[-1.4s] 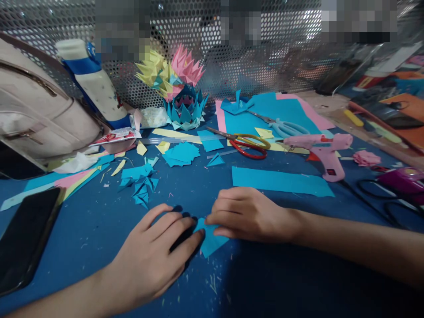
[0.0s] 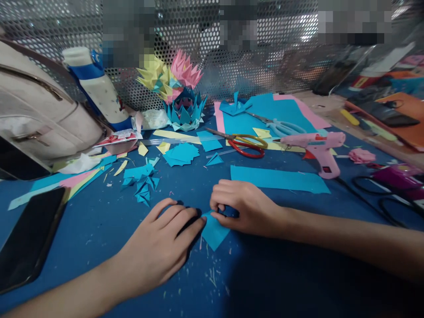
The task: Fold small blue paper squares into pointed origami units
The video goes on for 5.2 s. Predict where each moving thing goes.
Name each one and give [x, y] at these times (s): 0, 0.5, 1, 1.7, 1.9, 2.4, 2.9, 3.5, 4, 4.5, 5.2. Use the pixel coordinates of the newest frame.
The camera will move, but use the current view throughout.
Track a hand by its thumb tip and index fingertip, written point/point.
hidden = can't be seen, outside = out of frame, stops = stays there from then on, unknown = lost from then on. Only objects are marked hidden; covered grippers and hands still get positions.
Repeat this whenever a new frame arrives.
left hand: [188, 235]/[208, 220] [189, 235]/[206, 219] [188, 235]/[206, 219] [188, 234]/[208, 218] [188, 235]/[208, 220] [186, 245]/[215, 233] [187, 248]/[215, 232] [187, 243]/[212, 218] [186, 245]/[213, 226] [193, 260]/[217, 243] [194, 250]/[215, 231]
right hand: [213, 211]/[221, 213] [214, 219]/[213, 219] [217, 225]/[218, 221] [230, 227]/[237, 223] [224, 223]/[231, 222] [214, 223]/[218, 216] [217, 220]/[210, 218] [211, 205]/[214, 204] [214, 213]/[212, 212] [213, 216]/[210, 209] [217, 223]/[217, 220]

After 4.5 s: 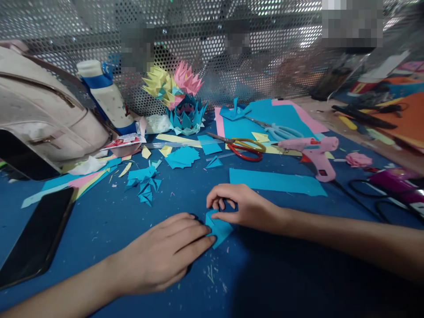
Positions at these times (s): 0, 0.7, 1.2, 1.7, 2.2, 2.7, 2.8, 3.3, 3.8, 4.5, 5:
left hand: [192, 257]/[215, 241] [193, 247]/[213, 230] [190, 245]/[213, 231] [190, 246]/[213, 231] [189, 245]/[214, 232] [190, 246]/[215, 232] [190, 245]/[215, 233] [188, 245]/[214, 232] [193, 250]/[213, 233] stops
right hand: [212, 216]/[209, 209] [215, 222]/[216, 219] [220, 224]/[217, 225] [219, 225]/[217, 226] [219, 226]/[219, 228] [222, 228]/[219, 225] [222, 228]/[219, 226] [222, 228]/[218, 226] [221, 227]/[219, 225] [219, 225]/[219, 224] [224, 228]/[219, 225]

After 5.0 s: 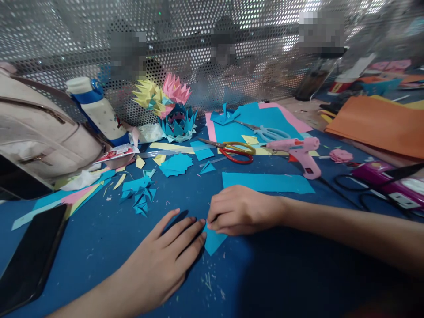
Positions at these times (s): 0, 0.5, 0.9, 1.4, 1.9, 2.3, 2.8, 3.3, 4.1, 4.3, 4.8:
small folded blue paper: [213, 238] [215, 238] [214, 237] [213, 240] [215, 242] [214, 242] [205, 218] [217, 230] stops
left hand: [192, 259]/[208, 237] [188, 250]/[215, 234] [187, 251]/[213, 234] [186, 252]/[212, 235] [186, 255]/[210, 244] [185, 255]/[209, 243] [181, 244]/[205, 223] [195, 272]/[217, 252] [198, 268]/[215, 246] [197, 270]/[214, 247] [194, 268]/[215, 246]
right hand: [218, 233]/[214, 230] [223, 236]/[221, 232] [223, 242]/[209, 226] [214, 232]/[216, 226] [209, 233]/[204, 224] [208, 232]/[205, 226] [204, 222]/[209, 213] [207, 220]/[209, 226] [214, 230]/[213, 218] [216, 233]/[210, 218] [218, 235]/[213, 219]

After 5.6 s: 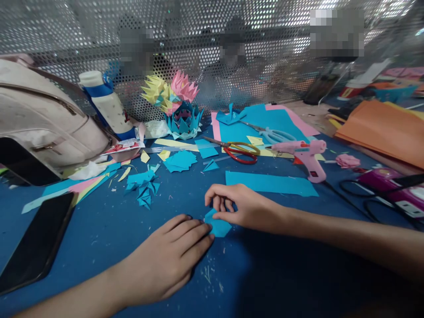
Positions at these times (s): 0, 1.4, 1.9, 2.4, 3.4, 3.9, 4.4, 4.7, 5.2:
left hand: [195, 259]/[215, 239] [199, 251]/[211, 227] [197, 250]/[213, 226] [197, 251]/[211, 227] [192, 245]/[210, 221] [191, 245]/[209, 216] [188, 245]/[212, 221] [188, 246]/[211, 221] [190, 249]/[215, 229]
right hand: [214, 218]/[208, 208] [216, 221]/[210, 222] [219, 222]/[211, 224] [219, 222]/[212, 224] [218, 225]/[213, 225] [216, 225]/[213, 223] [217, 223]/[211, 221] [215, 226]/[209, 219] [215, 212]/[220, 213]

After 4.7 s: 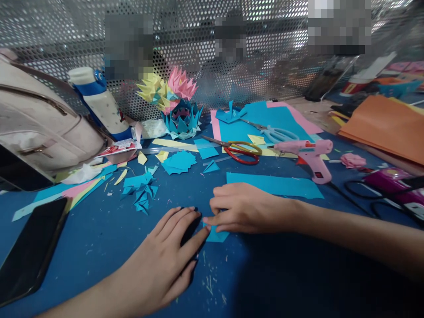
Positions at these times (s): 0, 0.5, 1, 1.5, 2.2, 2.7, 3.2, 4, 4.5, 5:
left hand: [188, 255]/[212, 228] [190, 258]/[216, 236] [189, 260]/[218, 242] [189, 259]/[217, 239] [185, 254]/[214, 240] [184, 248]/[208, 237] [187, 255]/[210, 244] [183, 251]/[210, 233] [185, 247]/[215, 234] [184, 245]/[212, 230]
right hand: [216, 234]/[210, 225] [216, 218]/[222, 219] [213, 231]/[213, 220] [212, 226]/[213, 221] [211, 230]/[211, 219] [212, 232]/[205, 221] [212, 229]/[209, 226] [211, 227]/[211, 228] [214, 239]/[213, 238] [211, 224]/[210, 217]

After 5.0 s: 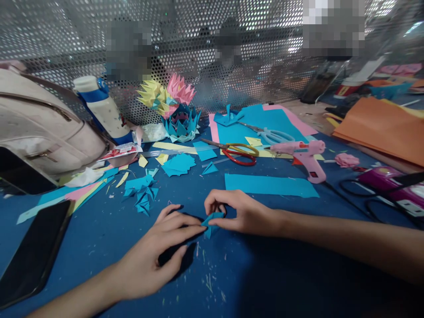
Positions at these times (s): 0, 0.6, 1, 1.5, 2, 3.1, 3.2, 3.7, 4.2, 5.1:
small folded blue paper: [211, 223] [208, 212] [209, 214] [209, 220] [208, 219] [209, 223] stops
left hand: [184, 243]/[211, 228] [182, 234]/[205, 218] [185, 245]/[213, 234] [184, 246]/[209, 238] [189, 245]/[209, 232] [191, 241]/[206, 227] [192, 242]/[206, 227] [189, 236]/[205, 226] [193, 239]/[206, 227] [188, 244]/[207, 228]
right hand: [210, 222]/[209, 216] [208, 218]/[202, 205] [208, 217]/[203, 208] [210, 223]/[202, 214] [209, 218]/[200, 208] [211, 214]/[207, 217] [212, 215]/[206, 218] [214, 218]/[207, 222] stops

